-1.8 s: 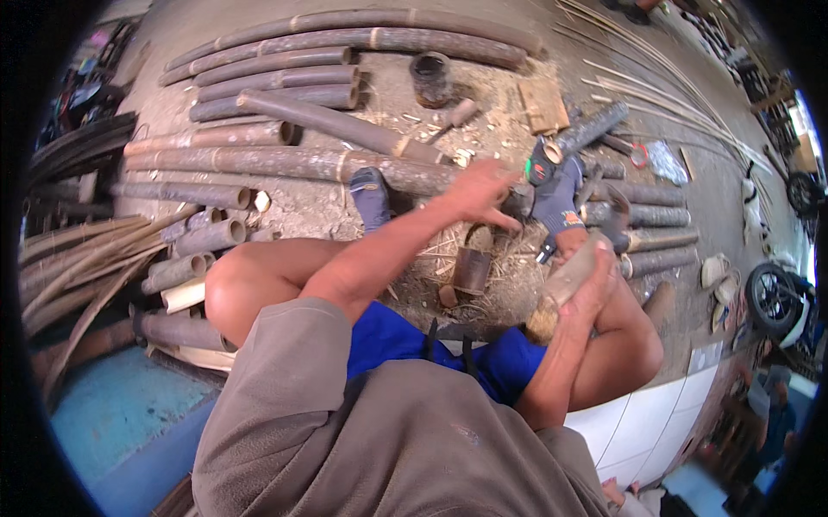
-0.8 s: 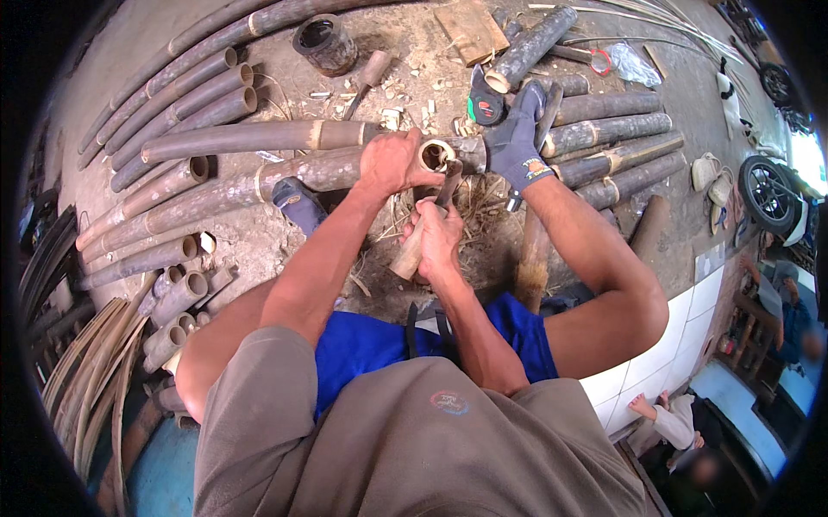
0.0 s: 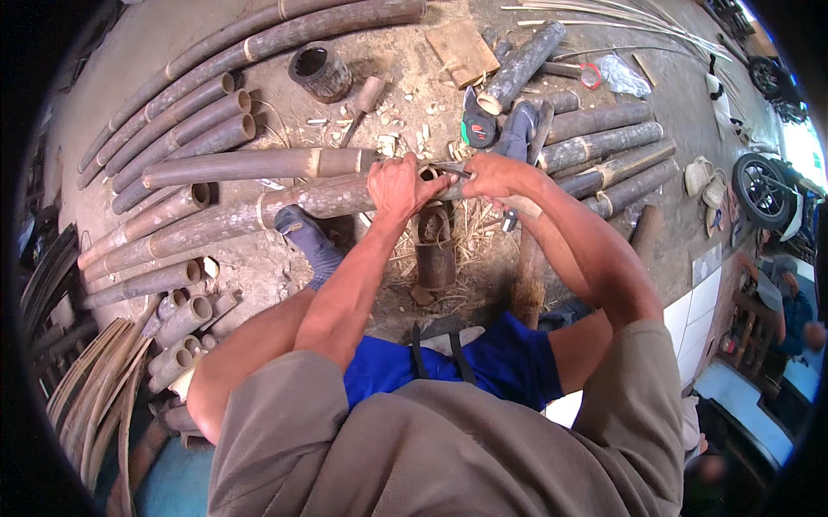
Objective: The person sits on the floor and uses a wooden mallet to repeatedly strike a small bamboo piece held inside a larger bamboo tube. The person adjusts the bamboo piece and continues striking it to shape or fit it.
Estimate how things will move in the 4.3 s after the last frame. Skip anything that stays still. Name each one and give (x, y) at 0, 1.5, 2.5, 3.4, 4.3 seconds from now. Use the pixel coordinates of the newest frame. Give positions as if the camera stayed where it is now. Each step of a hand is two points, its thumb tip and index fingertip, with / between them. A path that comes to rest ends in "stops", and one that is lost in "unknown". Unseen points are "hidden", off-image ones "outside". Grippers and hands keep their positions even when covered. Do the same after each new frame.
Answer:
curved knife with wooden handle: (494, 185) (439, 242) (384, 197) (483, 182) (401, 225)
left hand: (451, 186)/(409, 169) (419, 205)/(410, 163) (405, 189)/(401, 173) (440, 194)/(402, 174) (405, 192)/(390, 173)
right hand: (468, 195)/(476, 191) (420, 234)/(429, 229) (408, 155)/(398, 165) (460, 201)/(472, 197) (416, 179)/(408, 196)

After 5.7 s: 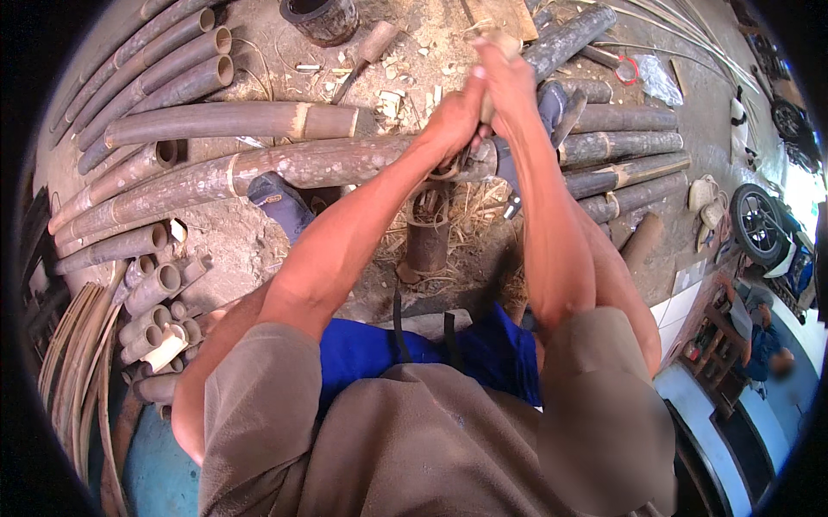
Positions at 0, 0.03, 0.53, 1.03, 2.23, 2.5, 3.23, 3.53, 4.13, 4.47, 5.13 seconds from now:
curved knife with wooden handle: (489, 101) (499, 106) (475, 90) (472, 91) (511, 156) (480, 105) (480, 98) (434, 89) (351, 172) (463, 87) (468, 93)
left hand: (478, 69)/(485, 126) (495, 75)/(492, 133) (469, 58)/(456, 109) (457, 74)/(444, 104) (512, 139)/(490, 157) (479, 89)/(461, 132) (483, 71)/(449, 119) (416, 78)/(435, 116) (353, 166)/(382, 148) (439, 67)/(450, 109) (455, 70)/(472, 125)
right hand: (480, 45)/(476, 53) (501, 49)/(494, 55) (481, 38)/(474, 45) (484, 34)/(477, 47) (548, 118)/(531, 123) (498, 53)/(491, 61) (501, 45)/(498, 52) (415, 39)/(420, 45) (308, 189)/(314, 159) (426, 22)/(425, 30) (433, 34)/(437, 44)

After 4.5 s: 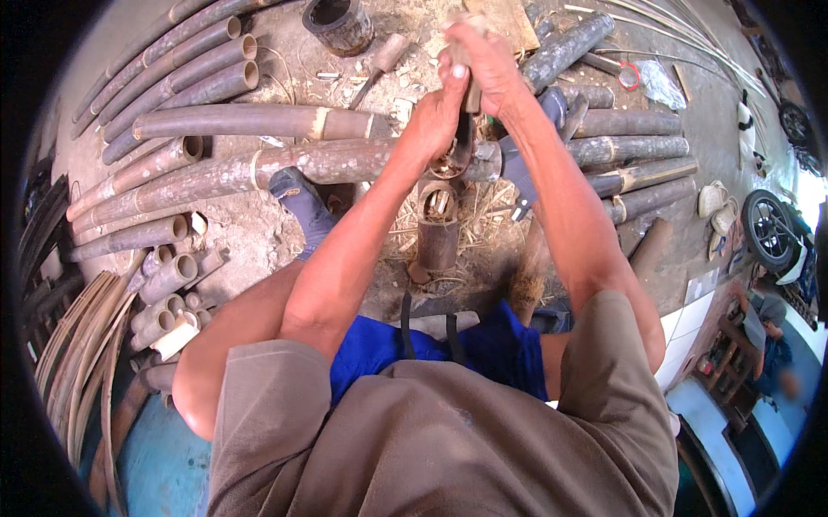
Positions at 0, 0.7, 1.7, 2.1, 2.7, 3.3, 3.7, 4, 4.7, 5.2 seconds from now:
curved knife with wooden handle: (471, 93) (476, 100) (511, 143) (396, 124) (492, 110) (453, 100) (367, 171) (502, 111) (412, 230) (460, 231)
left hand: (448, 75)/(461, 115) (463, 78)/(480, 131) (520, 129)/(486, 156) (392, 134)/(407, 140) (478, 89)/(485, 137) (458, 90)/(447, 131) (374, 170)/(406, 163) (553, 89)/(511, 122) (443, 184)/(432, 138) (466, 179)/(431, 140)
right hand: (436, 34)/(436, 42) (443, 46)/(448, 55) (556, 104)/(540, 108) (346, 118)/(355, 118) (485, 58)/(486, 67) (452, 46)/(443, 58) (320, 184)/(328, 170) (549, 93)/(611, 76) (410, 204)/(415, 197) (442, 208)/(452, 204)

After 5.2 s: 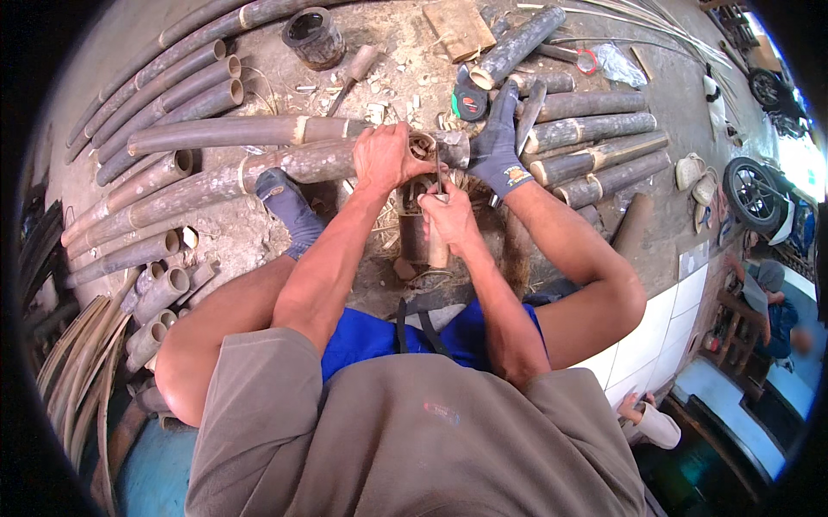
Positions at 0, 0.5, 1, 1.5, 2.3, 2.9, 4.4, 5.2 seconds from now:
curved knife with wooden handle: (439, 220) (481, 181) (444, 214) (369, 145) (454, 230) stops
chisel with round wooden handle: (354, 75) (354, 75) (354, 75) (354, 75) (354, 75) (354, 75) (296, 52) (240, 41)
short notched bamboo piece: (414, 230) (414, 230) (414, 230) (414, 230) (414, 230) (418, 177) stops
left hand: (439, 170)/(403, 138) (441, 155)/(399, 140) (404, 179)/(380, 143) (394, 152)/(381, 145) (388, 174)/(380, 130) (390, 175)/(380, 129) (314, 51)/(298, 50) (224, 29)/(233, 38)
right hand: (418, 199)/(428, 196) (448, 181)/(453, 176) (418, 212)/(420, 209) (392, 120)/(383, 129) (414, 244)/(444, 237) (408, 203)/(432, 195) (569, 239)/(569, 233) (558, 242)/(559, 230)

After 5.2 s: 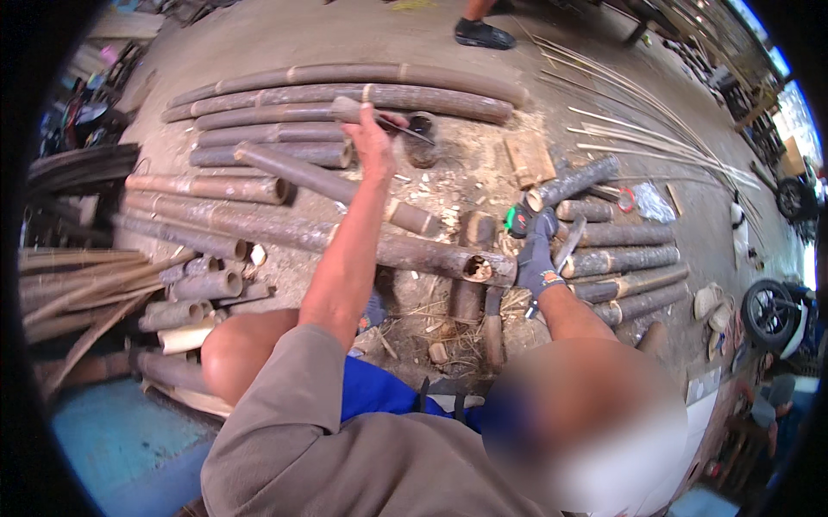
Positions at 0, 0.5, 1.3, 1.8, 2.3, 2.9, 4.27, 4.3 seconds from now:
chisel with round wooden handle: (373, 118) (404, 192) (469, 232) (474, 231) (468, 242) (477, 256) (494, 267) (497, 267)
thick bamboo mallet with frayed middle: hidden hidden (597, 293) (581, 259) (492, 206) (510, 262) (555, 248) (529, 246)
left hand: (362, 101)/(362, 110) (414, 172)/(398, 171) (493, 233)/(486, 228) (495, 235)/(489, 226) (489, 244)/(484, 237) (501, 267)/(494, 247) (515, 275)/(508, 258) (516, 279)/(510, 263)
right hand: (573, 353)/(576, 346) (583, 342)/(584, 331) (553, 345)/(594, 307) (552, 308)/(601, 262) (516, 269)/(540, 205) (520, 326)/(556, 277) stops

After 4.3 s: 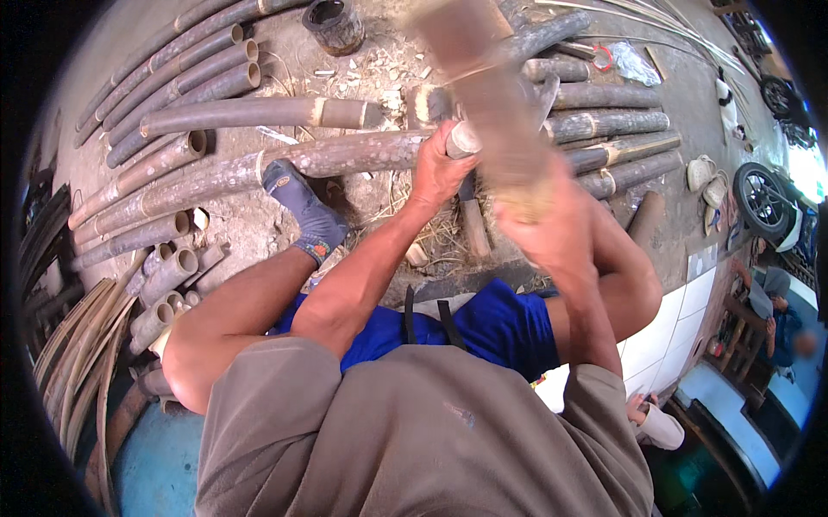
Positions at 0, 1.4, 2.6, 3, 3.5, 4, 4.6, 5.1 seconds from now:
chisel with round wooden handle: (458, 142) (435, 121) (421, 110) (428, 109) (424, 105) (421, 112) stops
thick bamboo mallet with frayed middle: (494, 110) (467, 102) (531, 165) (544, 134) (537, 122) (453, 95) (452, 133) (525, 121)
left hand: (487, 151)/(475, 134) (471, 121)/(462, 104) (454, 113)/(441, 104) (458, 116)/(447, 106) (453, 111)/(444, 102) (456, 116)/(447, 105) (463, 140)/(458, 115) (450, 117)/(438, 107)
right hand: (497, 208)/(534, 146) (497, 182)/(527, 118) (511, 222)/(546, 179) (525, 191)/(560, 141) (516, 185)/(584, 114) (492, 172)/(493, 89) (486, 203)/(499, 124) (515, 183)/(564, 110)

